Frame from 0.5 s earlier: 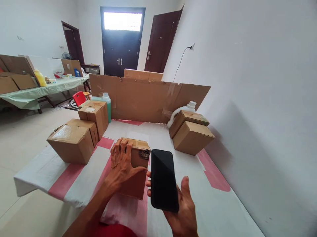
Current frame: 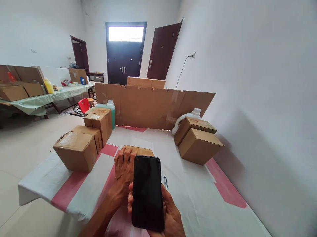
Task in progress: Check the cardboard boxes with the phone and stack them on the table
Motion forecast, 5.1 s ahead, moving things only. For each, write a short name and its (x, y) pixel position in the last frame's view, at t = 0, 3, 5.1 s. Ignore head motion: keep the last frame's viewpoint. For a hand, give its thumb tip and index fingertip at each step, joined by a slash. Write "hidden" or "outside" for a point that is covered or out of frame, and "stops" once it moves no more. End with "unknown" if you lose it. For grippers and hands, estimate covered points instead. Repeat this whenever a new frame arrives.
black smartphone: (148, 192) (185, 197) (185, 197)
taped cardboard box with torn corner: (132, 160) (159, 162) (208, 162)
labelled cardboard box with torn corner: (75, 151) (75, 151) (103, 159)
left hand: (131, 166)/(138, 152) (146, 187)/(138, 165) (98, 187)/(90, 175)
right hand: (158, 181)/(138, 181) (182, 183)/(180, 172) (114, 175)/(116, 162)

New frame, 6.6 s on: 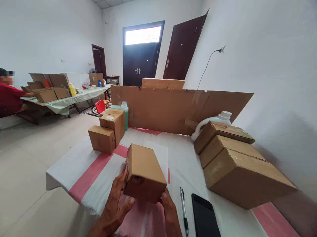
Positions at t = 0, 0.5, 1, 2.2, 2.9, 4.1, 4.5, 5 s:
black smartphone: (205, 217) (205, 217) (205, 217) (205, 217) (205, 217) (205, 217) (205, 217) (195, 217)
clear pen with black grip: (184, 211) (184, 211) (184, 211) (184, 209) (179, 184) (174, 197) (171, 207) (171, 207)
labelled cardboard box with torn corner: (144, 173) (145, 156) (149, 172) (142, 183) (140, 182) (145, 185) stops
left hand: (131, 196)/(125, 171) (132, 164)/(130, 153) (146, 157)/(143, 150) (149, 161)/(150, 161) (142, 153)/(149, 160) (145, 155)/(149, 161) (145, 157)/(149, 161) (146, 160)/(149, 167)
right hand: (163, 195)/(161, 183) (165, 162)/(160, 153) (175, 189)/(167, 199) (185, 223)/(183, 226) (160, 173)/(158, 172) (172, 205)/(172, 204) (193, 218)/(202, 220) (191, 214)/(192, 215)

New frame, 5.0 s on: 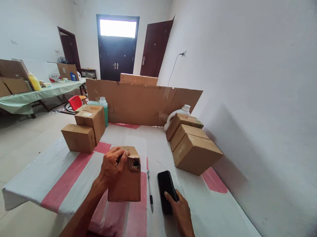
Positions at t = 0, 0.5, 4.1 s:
black smartphone: (167, 191) (143, 197) (164, 180)
labelled cardboard box with torn corner: (125, 176) (121, 176) (216, 184)
left hand: (127, 153)/(129, 159) (127, 157)/(129, 164) (186, 228)/(173, 180)
right hand: (165, 190)/(166, 190) (160, 183)/(126, 196) (218, 208)/(213, 195)

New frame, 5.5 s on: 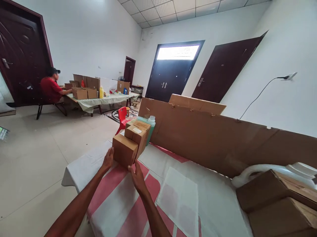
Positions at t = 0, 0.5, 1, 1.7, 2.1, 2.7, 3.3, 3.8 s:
flat cardboard box with dark ring: (124, 151) (146, 188) (172, 202) (198, 200) outside outside outside outside
right hand: (130, 164)/(133, 158) (158, 220)/(164, 200) (189, 230)/(186, 218) (192, 208)/(203, 202) outside/(198, 226) outside/(173, 229) outside outside

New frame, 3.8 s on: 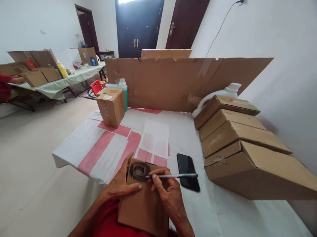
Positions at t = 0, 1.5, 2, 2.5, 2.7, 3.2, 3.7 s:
black smartphone: (188, 172) (197, 187) (142, 192) (145, 192) (161, 183) (182, 162) (182, 163)
clear pen with black grip: (172, 176) (158, 154) stops
flat cardboard box with dark ring: (144, 199) (147, 189) (154, 187) (161, 185) (138, 192) (144, 174) (143, 174)
right hand: (151, 174)/(150, 178) (199, 185)/(189, 177) (152, 183)/(126, 200) (155, 182)/(130, 189) (175, 174)/(151, 173) (186, 157)/(187, 166) (165, 187)/(163, 177)

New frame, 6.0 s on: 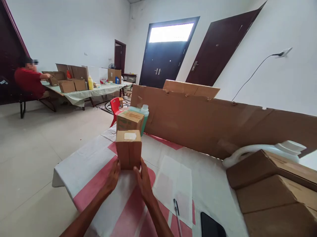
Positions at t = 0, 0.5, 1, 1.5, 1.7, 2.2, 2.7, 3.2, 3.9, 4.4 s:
clear pen with black grip: (178, 218) (178, 218) (178, 218) (178, 218) (178, 218) (178, 218) (178, 218) (177, 224) outside outside
narrow cardboard box with white sticker: (129, 149) (129, 204) outside (119, 211) (116, 206) (127, 211) outside outside outside outside
left hand: (121, 161)/(123, 157) (112, 203)/(119, 202) (115, 226)/(126, 221) (87, 219)/(99, 199) (95, 233)/(95, 201) (106, 174)/(112, 162) (149, 229)/(147, 190) outside/(168, 208) outside/(166, 206) outside/(164, 207)
right hand: (136, 166)/(140, 156) outside/(146, 225) outside (123, 196)/(123, 179) (132, 167)/(132, 160) (147, 210)/(146, 203) unknown

